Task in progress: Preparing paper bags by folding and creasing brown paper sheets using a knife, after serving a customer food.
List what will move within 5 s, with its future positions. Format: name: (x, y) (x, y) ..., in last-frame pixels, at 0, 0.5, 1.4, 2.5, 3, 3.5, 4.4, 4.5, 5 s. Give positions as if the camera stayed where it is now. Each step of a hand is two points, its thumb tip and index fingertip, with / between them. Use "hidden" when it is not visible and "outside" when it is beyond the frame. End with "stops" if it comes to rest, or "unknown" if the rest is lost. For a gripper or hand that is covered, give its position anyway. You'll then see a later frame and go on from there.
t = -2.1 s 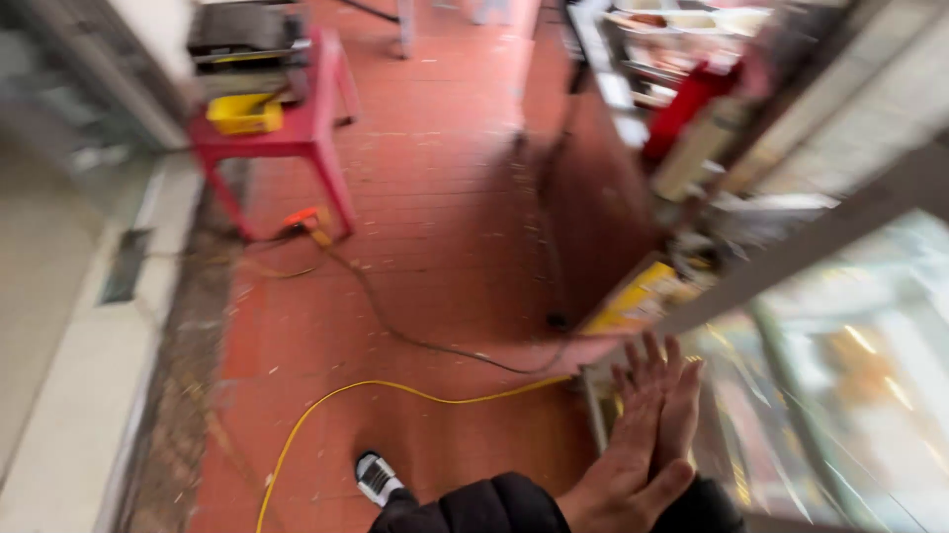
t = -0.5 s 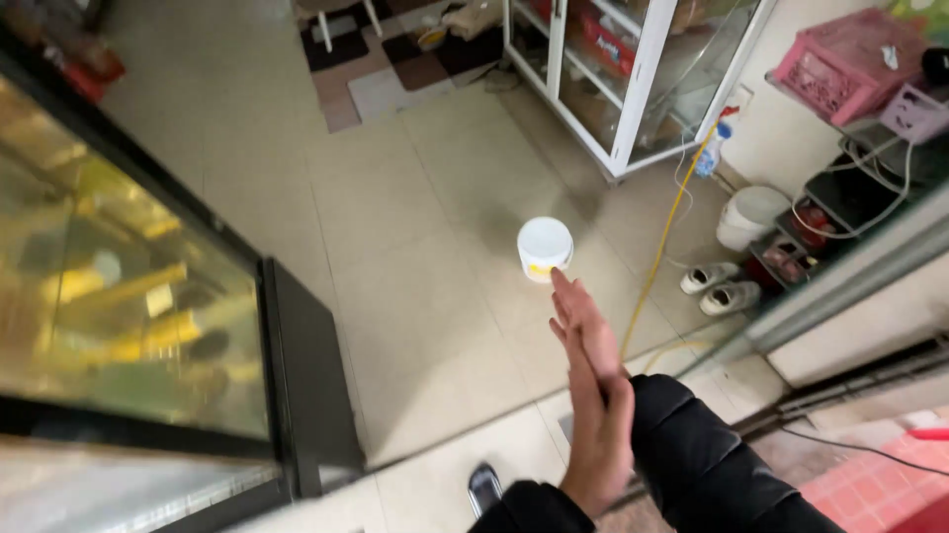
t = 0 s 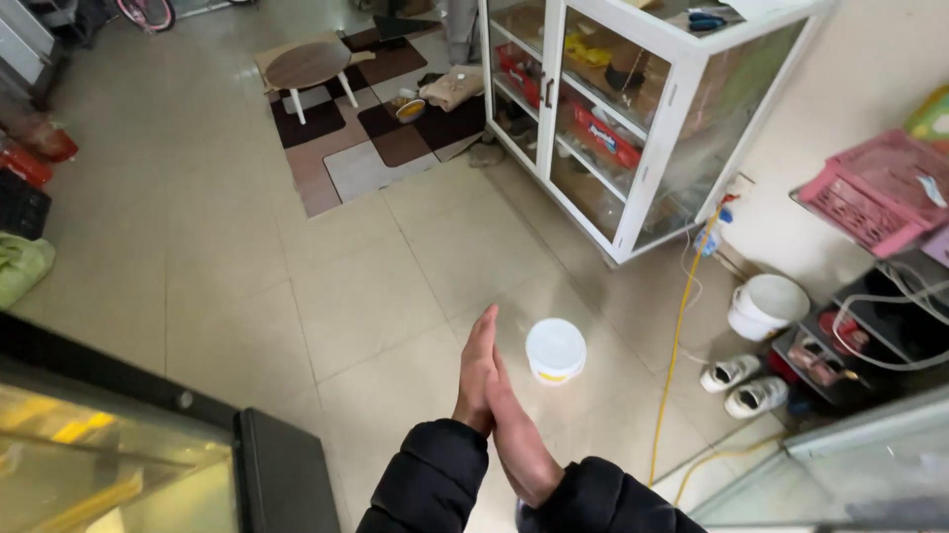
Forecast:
brown paper sheet: hidden outside outside (625, 2) outside outside (590, 5) stops
left hand: (495, 331)/(498, 305) (484, 130)/(473, 123) (559, 28)/(567, 35) outside outside outside outside outside outside
right hand: (500, 366)/(492, 339) (479, 117)/(467, 126) (609, 4)/(605, 10) outside outside outside outside/(582, 4) stops

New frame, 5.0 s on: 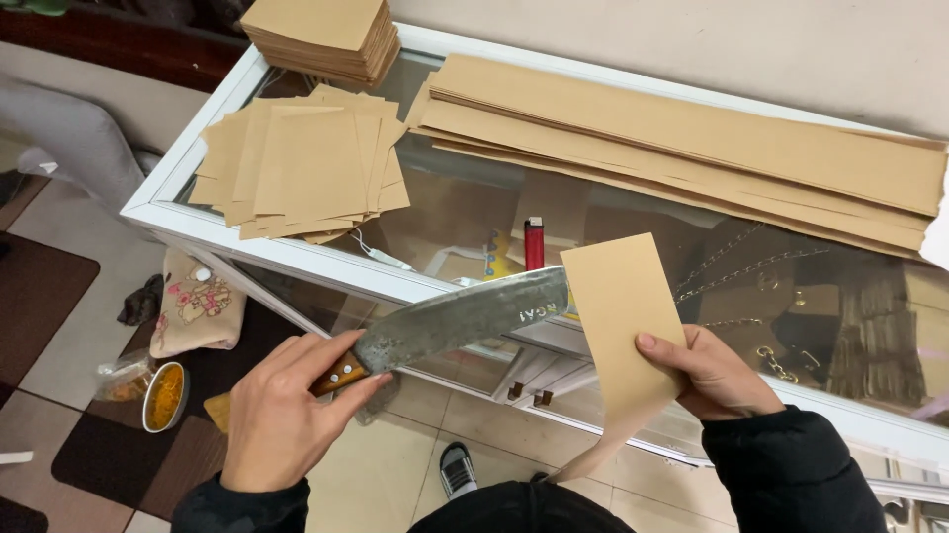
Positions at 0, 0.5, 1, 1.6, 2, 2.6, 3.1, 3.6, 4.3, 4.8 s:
large knife with wooden handle: (408, 338) (445, 336) (492, 327) (459, 331) (480, 336) (435, 339) (478, 342) (448, 342) (445, 337) (492, 333)
brown paper sheet: (626, 335) (593, 345) (585, 356) (605, 351) (588, 357) (608, 359) (570, 366) (601, 373) (603, 385) (577, 390)
left hand: (384, 378)/(361, 335) (437, 369)/(414, 327) (489, 356)/(462, 310) (451, 367)/(427, 316) (474, 365)/(449, 316) (427, 370)/(403, 318) (480, 368)/(460, 315) (440, 376)/(419, 324) (437, 369)/(416, 316) (478, 366)/(469, 308)
right hand: (640, 342)/(627, 353) (604, 355)/(589, 350) (593, 370)/(582, 366) (617, 365)/(606, 373) (601, 370)/(592, 378) (620, 371)/(612, 387) (587, 387)/(573, 388) (612, 387)/(607, 401) (619, 399)/(620, 416) (597, 409)/(587, 412)

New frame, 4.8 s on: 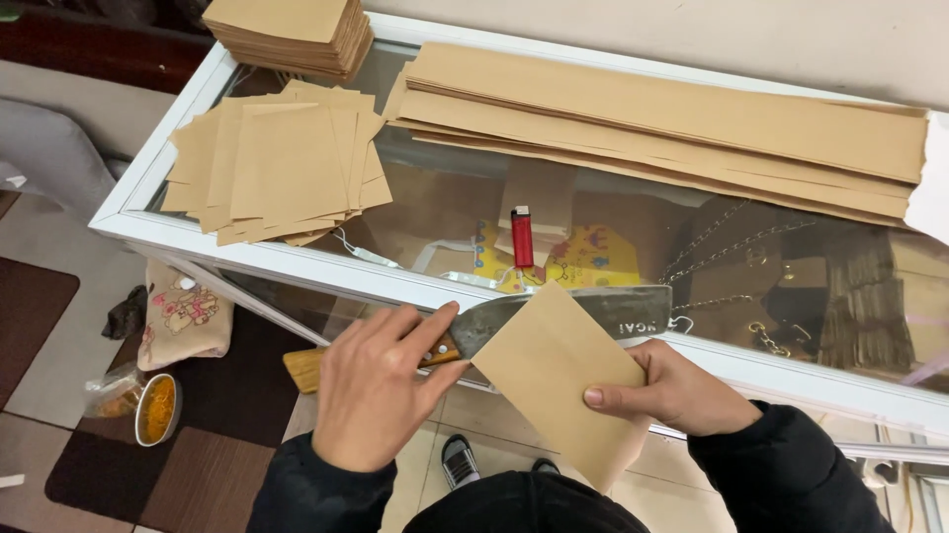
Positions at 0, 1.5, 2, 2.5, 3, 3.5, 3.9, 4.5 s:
large knife with wooden handle: (474, 330) (390, 215) stops
brown paper sheet: (565, 382) (682, 253) (667, 244) (615, 255) (642, 277) (644, 278) (653, 285) (647, 289)
left hand: (464, 364)/(451, 305) (557, 260)/(523, 222) (580, 238)/(577, 251) (522, 233)/(525, 244) (678, 316)/(692, 277) (705, 332)/(691, 282) (629, 294)/(629, 240) (599, 287)/(602, 242)
right hand: (586, 399)/(577, 403) (672, 209)/(655, 205) (731, 253)/(718, 247) (742, 292)/(745, 301) (712, 286)/(710, 307) (712, 277)/(718, 310) (707, 292)/(725, 313) (708, 293)/(718, 314)

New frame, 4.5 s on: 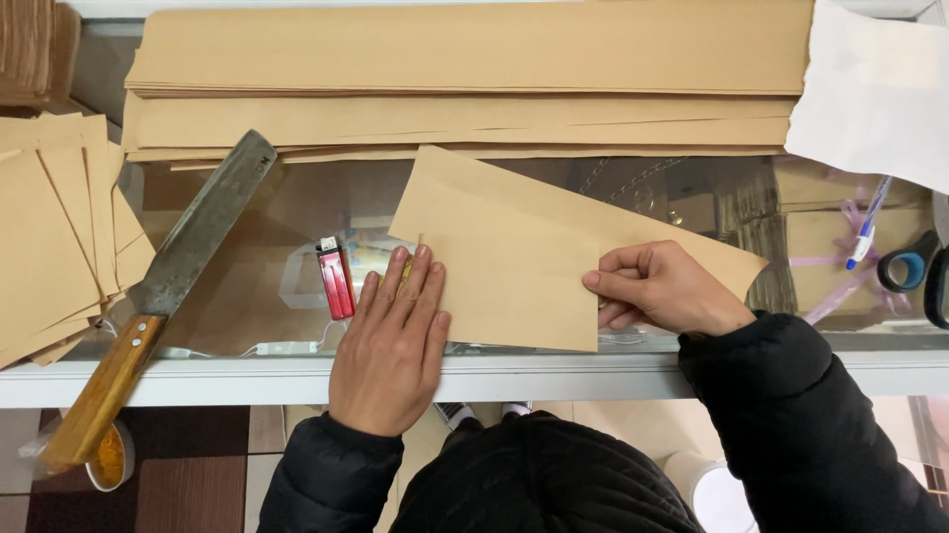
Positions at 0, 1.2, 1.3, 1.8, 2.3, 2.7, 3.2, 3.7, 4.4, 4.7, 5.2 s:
red lighter: (335, 278) (335, 278) (335, 278) (331, 270) (392, 261) (425, 249) (419, 212) (424, 298) (366, 306) (370, 301) (342, 325)
brown paper sheet: (509, 296) (523, 293) (523, 295) (520, 291) (521, 288) (521, 287) (521, 285) (523, 290) (520, 280) (528, 269) (473, 318)
left hand: (445, 317)/(440, 260) (471, 324)/(458, 269) (471, 325)/(458, 270) (352, 283)/(304, 235) (409, 279)/(404, 248) (431, 269)/(437, 246) (425, 226)/(424, 201) (424, 315)/(434, 294) (372, 314)/(350, 263) (376, 312)/(350, 262) (404, 340)/(356, 265)
right hand: (584, 275)/(598, 298) (500, 293)/(490, 263) (472, 311)/(460, 279) (453, 326)/(456, 291) (451, 322)/(453, 290) (448, 324)/(451, 290) (447, 322)/(451, 290) (458, 313)/(453, 290) (523, 286)/(529, 221) (534, 276)/(554, 221) (526, 305)/(529, 290)

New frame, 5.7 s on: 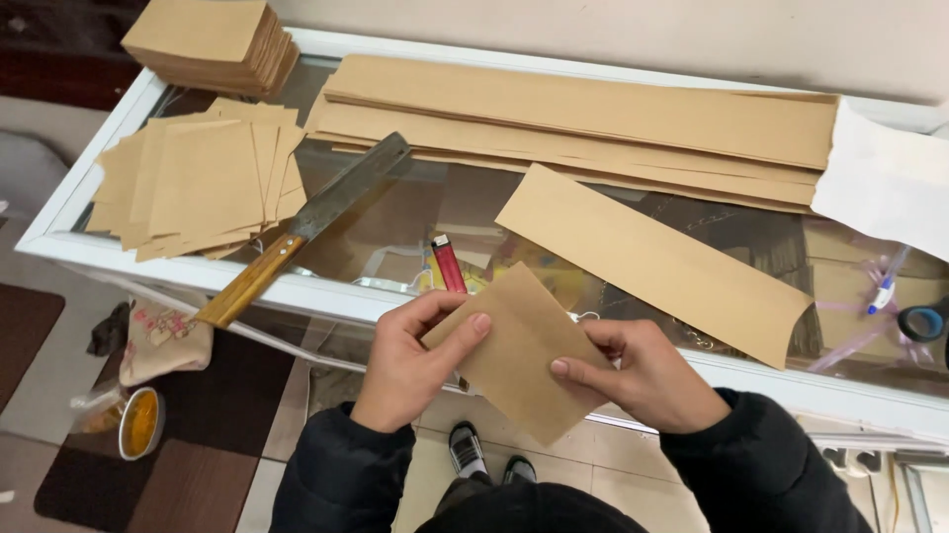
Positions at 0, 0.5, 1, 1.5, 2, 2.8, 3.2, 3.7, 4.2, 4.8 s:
large knife with wooden handle: (307, 227) (307, 227) (316, 230) (353, 257) (396, 286) (463, 284) (464, 291) (427, 293) (452, 291) (468, 292)
brown paper sheet: (522, 352) (502, 354) (548, 313) (583, 305) (612, 304) (547, 326) (563, 329) (588, 324) (560, 333) (543, 334)
left hand: (488, 324)/(487, 317) (450, 314)/(450, 321) (315, 269)/(283, 229) (337, 292)/(320, 252) (373, 321)/(358, 280) (456, 313)/(436, 274) (454, 319)/(437, 276) (410, 326)/(390, 279) (439, 323)/(423, 275) (457, 324)/(443, 274)
right hand: (552, 371)/(555, 370) (515, 379)/(505, 380) (546, 329)/(541, 332) (591, 327)/(580, 328) (616, 323)/(603, 324) (554, 351)/(544, 352) (573, 353)/(558, 356) (594, 350)/(582, 352) (573, 356)/(559, 360) (555, 359)/(543, 358)

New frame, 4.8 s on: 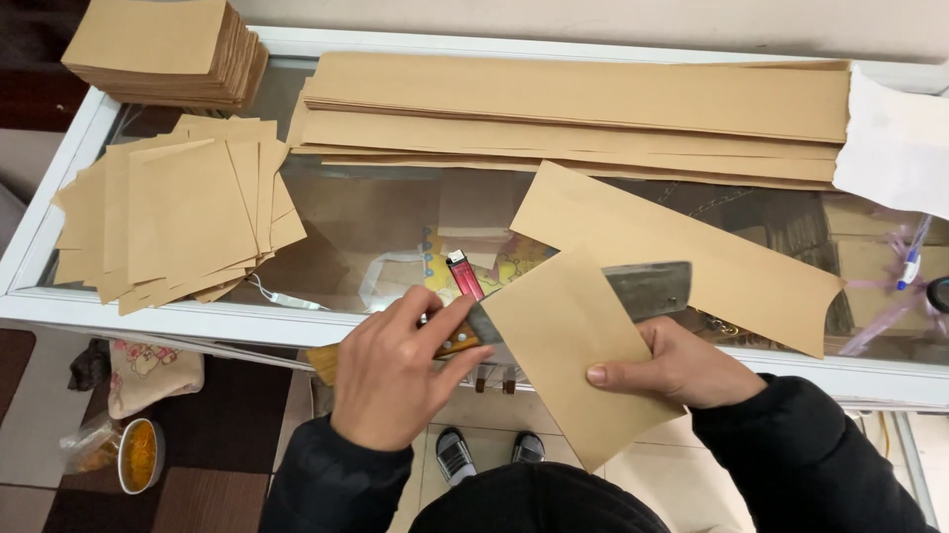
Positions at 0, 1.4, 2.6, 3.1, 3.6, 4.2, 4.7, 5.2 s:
large knife with wooden handle: (497, 317) (463, 316) (355, 271) stops
brown paper sheet: (583, 355) (590, 373) (504, 282) (215, 208) (207, 213) stops
brown paper sheet: (678, 255) (678, 255) (678, 255) (678, 255) (678, 255) (658, 251) (581, 241) (507, 239)
left hand: (487, 351)/(467, 299) (450, 352)/(431, 295) (446, 327)/(398, 257) (182, 251)/(116, 206) (414, 301)/(409, 276) (510, 305)/(504, 293) (533, 248)/(545, 240) (436, 237)/(460, 202)
right hand: (593, 376)/(576, 370) (601, 394)/(587, 397) (503, 304)/(487, 302) (488, 291)/(464, 286) (615, 235)/(626, 207) (667, 232)/(675, 231) (602, 299)/(602, 267) (663, 263)/(655, 244)

